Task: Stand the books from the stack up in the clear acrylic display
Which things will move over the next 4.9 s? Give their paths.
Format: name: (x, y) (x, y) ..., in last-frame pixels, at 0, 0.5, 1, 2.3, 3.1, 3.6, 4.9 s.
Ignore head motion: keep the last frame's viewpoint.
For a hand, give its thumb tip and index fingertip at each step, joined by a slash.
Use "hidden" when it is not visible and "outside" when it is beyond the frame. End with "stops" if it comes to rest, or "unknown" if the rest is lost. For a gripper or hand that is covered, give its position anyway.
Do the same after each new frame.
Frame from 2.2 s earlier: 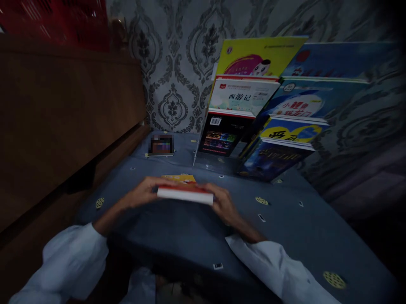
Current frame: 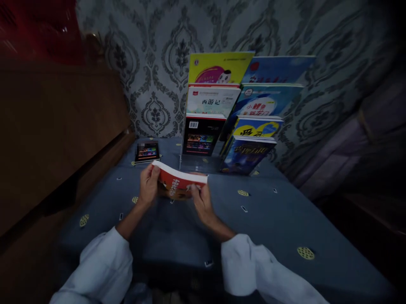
orange Chinese storybook: (178, 184) (178, 193) (179, 199) (205, 141) (208, 147) (201, 151) (200, 151)
left hand: (157, 166)/(163, 175) (157, 168)/(171, 177) unknown
right hand: (192, 182)/(188, 175) (193, 181)/(188, 175) (194, 213)/(188, 208) (216, 150)/(214, 146) (220, 151)/(219, 145) (214, 152)/(211, 149) (214, 161)/(216, 152)

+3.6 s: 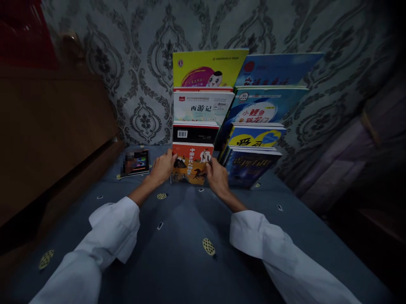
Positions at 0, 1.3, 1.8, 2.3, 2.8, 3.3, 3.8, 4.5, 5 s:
black animal book with lion cover: (136, 161) (136, 161) (136, 165) (136, 169) (146, 229) (147, 229) stops
left hand: (175, 156)/(172, 156) (136, 167)/(127, 165) unknown
right hand: (207, 164)/(204, 160) (207, 175)/(210, 164) (188, 211)/(185, 199) (184, 216)/(176, 211) (162, 232)/(153, 224) (151, 236)/(144, 223) (143, 214)/(134, 202) (158, 204)/(153, 194) (158, 204)/(153, 195)

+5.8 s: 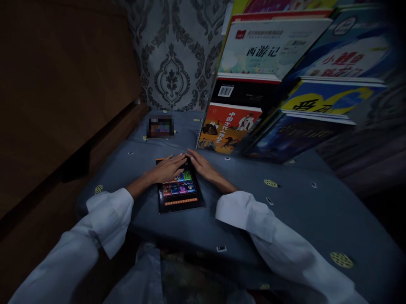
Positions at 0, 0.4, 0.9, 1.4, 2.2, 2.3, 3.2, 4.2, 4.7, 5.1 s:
black animal book with lion cover: (178, 183) (178, 183) (178, 183) (178, 182) (179, 182) (178, 183) (173, 188) (173, 214) (181, 177) (181, 185)
left hand: (183, 171)/(188, 160) (183, 178)/(195, 173) (169, 176)/(170, 164) (164, 182)/(162, 158) (163, 180)/(163, 158) (163, 177)/(164, 158) (162, 178)/(167, 171) (146, 199)/(160, 192) (162, 176)/(160, 163) (165, 174)/(167, 168)
right hand: (189, 157)/(185, 149) (189, 158)/(183, 151) (185, 166)/(181, 157) (164, 177)/(156, 171) (179, 166)/(177, 156) (180, 168)/(178, 157) (190, 210)/(183, 190) (205, 227)/(196, 219) (197, 158)/(198, 165) (196, 175)/(192, 171)

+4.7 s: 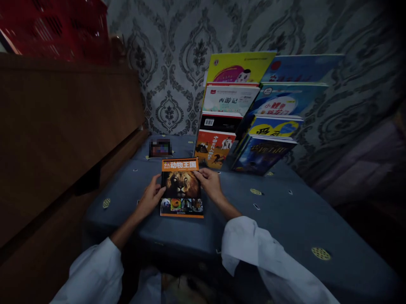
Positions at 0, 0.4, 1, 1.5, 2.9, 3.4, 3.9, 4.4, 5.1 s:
black animal book with lion cover: (181, 187) (181, 197) stops
left hand: (165, 187)/(163, 176) (167, 186)/(169, 182) (169, 183)/(172, 178) (170, 183)/(172, 178) (188, 189)/(196, 185) (190, 195)/(199, 193) (172, 184)/(178, 178) (167, 184)/(172, 177) (167, 183)/(172, 177)
right hand: (193, 171)/(194, 177) (194, 187)/(190, 184) (174, 186)/(167, 175) (187, 184)/(185, 174) (195, 174)/(188, 173) (193, 176)/(187, 175) (190, 184)/(186, 176) (174, 186)/(170, 178) (186, 185)/(183, 176)

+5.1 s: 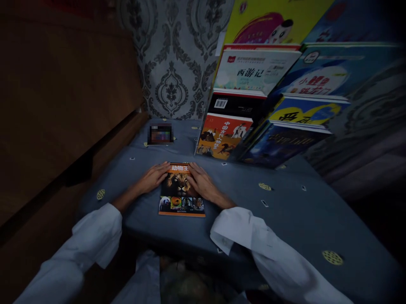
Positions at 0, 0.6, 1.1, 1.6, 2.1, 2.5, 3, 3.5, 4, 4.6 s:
left hand: (167, 174)/(172, 167) (170, 174)/(174, 166) (174, 173)/(177, 166) (187, 169)/(190, 164) (194, 169)/(199, 164) (194, 168)/(199, 163) (195, 169)/(200, 165) (195, 180)/(203, 175) (199, 200)/(209, 195) (191, 193)/(200, 189)
right hand: (187, 177)/(185, 166) (189, 177)/(188, 168) (191, 173)/(188, 164) (191, 174)/(189, 165) (195, 173)/(190, 170) (194, 192)/(193, 175) (200, 211)/(198, 183) (200, 212)/(203, 181) (200, 211)/(205, 179) (199, 211)/(199, 184)

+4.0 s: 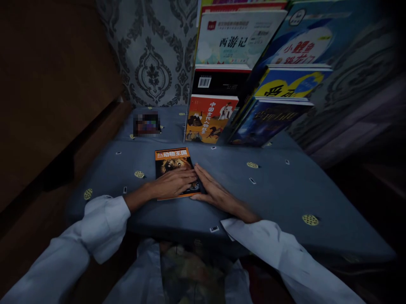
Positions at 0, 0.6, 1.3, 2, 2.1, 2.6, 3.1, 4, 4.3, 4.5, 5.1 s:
left hand: (190, 186)/(200, 180) (182, 180)/(191, 175) (153, 163)/(164, 156) (151, 202)/(166, 190) (153, 207)/(167, 195) (157, 212)/(166, 198) (157, 210)/(167, 195) (166, 212)/(174, 196) (167, 194)/(173, 183) (165, 175)/(172, 170) (165, 157)/(167, 150)
right hand: (192, 197)/(194, 166) (192, 197)/(189, 171) (179, 199)/(173, 173) unknown

